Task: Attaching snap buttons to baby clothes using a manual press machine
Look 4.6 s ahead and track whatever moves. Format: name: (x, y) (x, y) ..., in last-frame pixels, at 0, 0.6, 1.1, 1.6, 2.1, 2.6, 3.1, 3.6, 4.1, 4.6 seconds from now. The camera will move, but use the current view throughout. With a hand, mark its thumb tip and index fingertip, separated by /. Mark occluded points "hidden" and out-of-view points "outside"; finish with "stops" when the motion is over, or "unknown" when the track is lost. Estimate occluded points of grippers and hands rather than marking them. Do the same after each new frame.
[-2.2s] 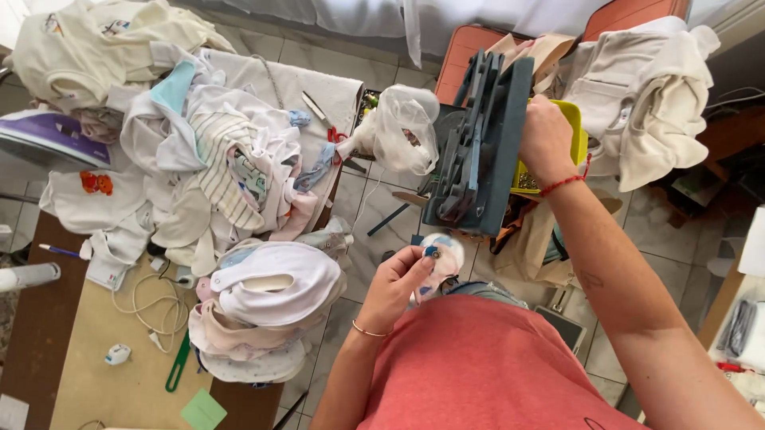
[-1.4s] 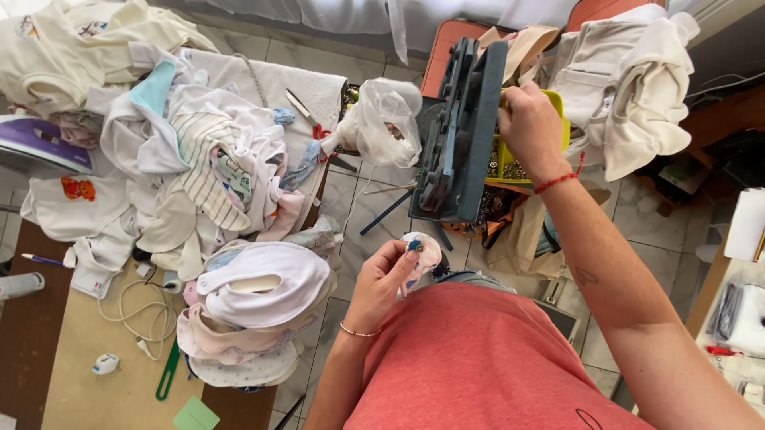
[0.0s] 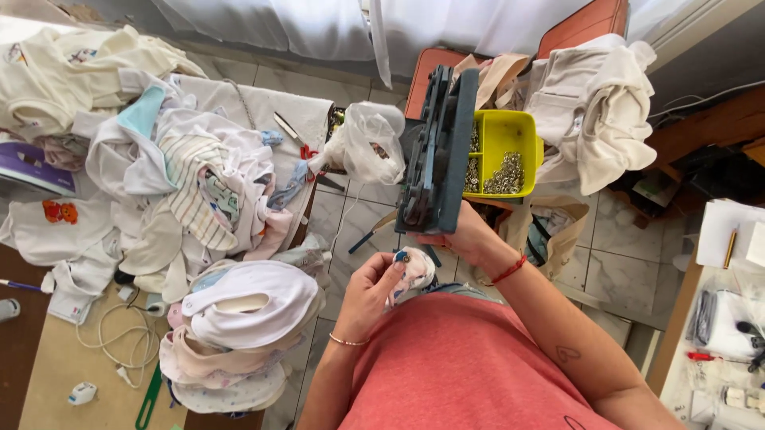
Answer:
white bib with blue print: (412, 271) (411, 267) (406, 264) (403, 262) (401, 267) (398, 293) (385, 296) (386, 295) (375, 273) (402, 249)
left hand: (402, 263)/(409, 266) (406, 261)/(413, 264) (401, 259)/(408, 260) (393, 256)/(400, 258) (382, 258)/(390, 257) (402, 311)/(409, 312) (349, 292)/(356, 285) (370, 280)/(378, 278) (387, 268)/(376, 250) (404, 236)/(402, 235)
right hand: (415, 216)/(411, 210) (492, 180)/(489, 176) (498, 174)/(498, 165) (445, 203)/(446, 202) (429, 215)/(414, 209) (418, 242)/(425, 246) (413, 298)/(401, 287) (390, 282)/(402, 259) (395, 265)/(390, 266) (427, 233)/(428, 233)

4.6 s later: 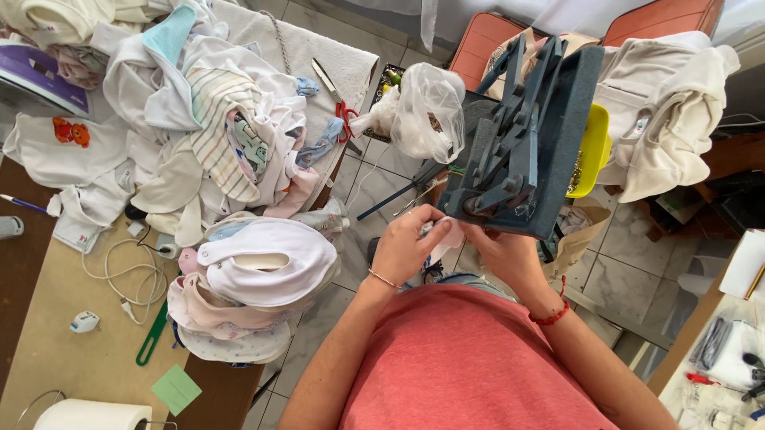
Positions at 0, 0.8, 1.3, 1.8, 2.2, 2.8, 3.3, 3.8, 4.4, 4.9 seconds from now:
white bib with blue print: (442, 239) (443, 220) (441, 219) (418, 236) (270, 272) (257, 272) stops
cream striped bib: (221, 129) (221, 129) (221, 129) (221, 129) (221, 129) (200, 129) (306, 260) (521, 292) (503, 287) (464, 247)
left hand: (448, 225)/(444, 224) (437, 205)/(435, 206) (436, 206)/(434, 209) (405, 234)/(408, 213) (247, 264)/(234, 245) (205, 173)/(201, 183) (363, 290)/(363, 285) (465, 291)/(455, 243) (455, 287)/(454, 271) (431, 272)/(434, 256)
right hand: (468, 224)/(467, 224) (478, 210)/(473, 192) (470, 206)/(473, 186) (442, 235)/(445, 234) (370, 277)/(356, 266) (439, 287)/(427, 276) (410, 315)/(404, 252) (519, 314)/(504, 296) (636, 303)/(604, 321) (532, 184)/(536, 176)

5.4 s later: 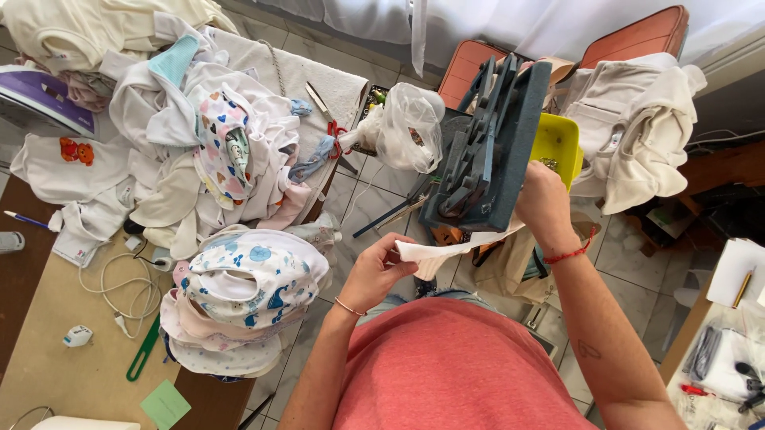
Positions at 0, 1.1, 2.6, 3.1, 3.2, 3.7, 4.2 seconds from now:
cream striped bib: (445, 250) (432, 250) (455, 247) (439, 245) (433, 244) (425, 242) (426, 240)
left hand: (416, 265)/(415, 246) (423, 249)/(410, 246) (428, 233)/(429, 214) (433, 245)/(426, 227) (432, 245)/(423, 226) (418, 242)/(416, 235) (420, 239)/(418, 234)
right hand: (511, 184)/(512, 182) (451, 212)/(467, 233) (527, 179)/(531, 174) (490, 200)/(488, 201) (466, 214)/(466, 215) (437, 219)/(443, 205) (440, 220)/(445, 205)

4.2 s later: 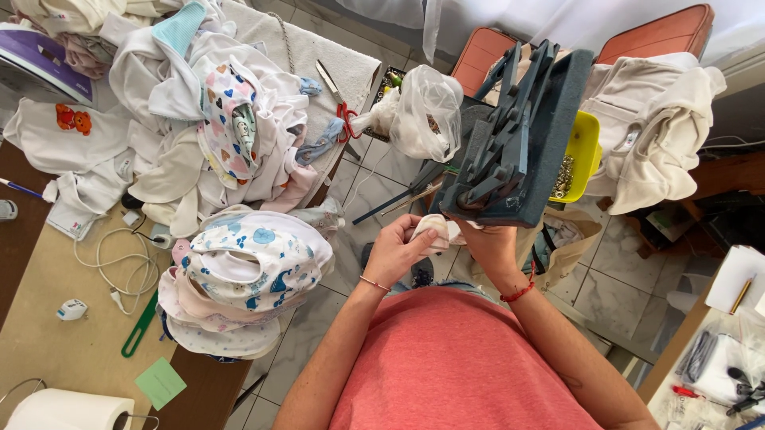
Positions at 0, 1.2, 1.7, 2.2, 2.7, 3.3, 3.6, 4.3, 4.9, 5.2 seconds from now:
cream striped bib: (439, 232) (448, 228) (450, 226) (450, 231) (419, 245) (425, 258) stops
left hand: (432, 229)/(430, 224) (435, 198)/(434, 200) (434, 201)/(432, 204) (433, 224)/(434, 216) (440, 249)/(440, 253) (424, 244)/(432, 252) (421, 242)/(430, 247) (424, 243)/(435, 251) (421, 244)/(432, 251) (428, 244)/(436, 254)
right hand: (453, 211)/(459, 196) (479, 214)/(479, 199) (469, 210)/(474, 198) (467, 220)/(471, 209) (537, 141)/(534, 145) (539, 123)/(541, 116) (535, 118)/(538, 119) (535, 112)/(536, 115) (546, 120)/(538, 118) (537, 130)/(538, 130)

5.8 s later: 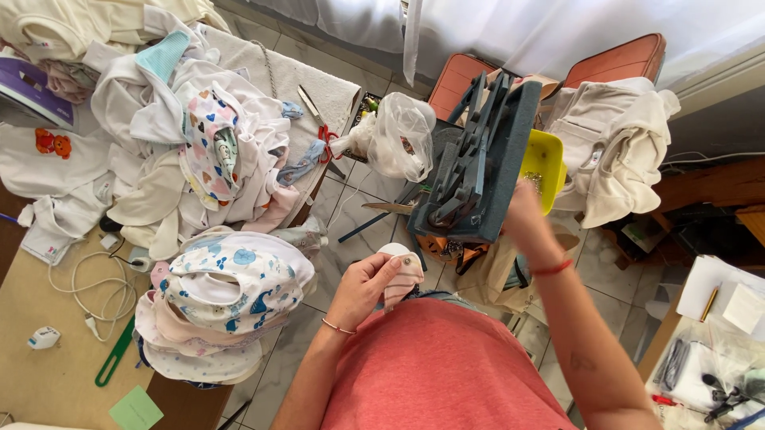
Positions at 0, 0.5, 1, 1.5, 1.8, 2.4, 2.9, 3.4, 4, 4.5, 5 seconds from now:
cream striped bib: (402, 272) (405, 271) (413, 267) (411, 268) (410, 273) (403, 271) (399, 273) (376, 279) (366, 305) (380, 295) (406, 274)
left hand: (401, 259)/(410, 267) (408, 259)/(416, 268) (415, 253)/(423, 263) (414, 256)/(423, 264) (409, 260)/(416, 269) (401, 258)/(409, 264) (401, 261)/(410, 268) (359, 262)/(374, 265) (361, 287)/(366, 284) (388, 292)/(393, 263) (406, 266)/(403, 262)
right hand: (475, 181)/(481, 194) (437, 233)/(453, 248) (461, 219)/(470, 236) (517, 198)/(519, 194) (522, 189)/(520, 179) (431, 227)/(434, 215) (423, 230)/(434, 212) (399, 294)/(406, 246) (390, 308)/(372, 310) (385, 298)/(394, 284) (419, 265)/(415, 259)

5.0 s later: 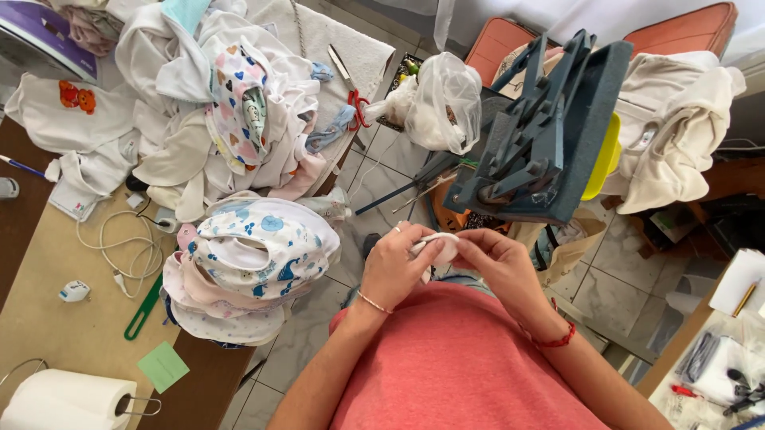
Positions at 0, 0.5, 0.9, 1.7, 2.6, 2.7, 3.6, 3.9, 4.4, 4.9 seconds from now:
cream striped bib: (438, 251) (446, 210) (447, 209) (443, 223) (275, 236) stops
light blue bib: (185, 14) (185, 14) (185, 14) (185, 14) (185, 14) (185, 14) (373, 251) (395, 271) (368, 215) (410, 229)
left hand: (441, 243)/(436, 239) (451, 197)/(446, 198) (448, 197)/(444, 198) (441, 199)/(441, 200) (227, 87)/(210, 83) (218, 86)/(200, 82) (350, 276)/(355, 265) (365, 256)/(399, 238) (391, 231)/(380, 218) (415, 230)/(413, 224)
right hand: (454, 243)/(450, 236) (469, 193)/(472, 183) (478, 199)/(485, 179) (485, 214)/(476, 186) (432, 261)/(426, 251) (438, 271)/(429, 257) (526, 171)/(533, 170) (509, 182)/(514, 174) (477, 203)/(475, 187) (488, 201)/(481, 191)

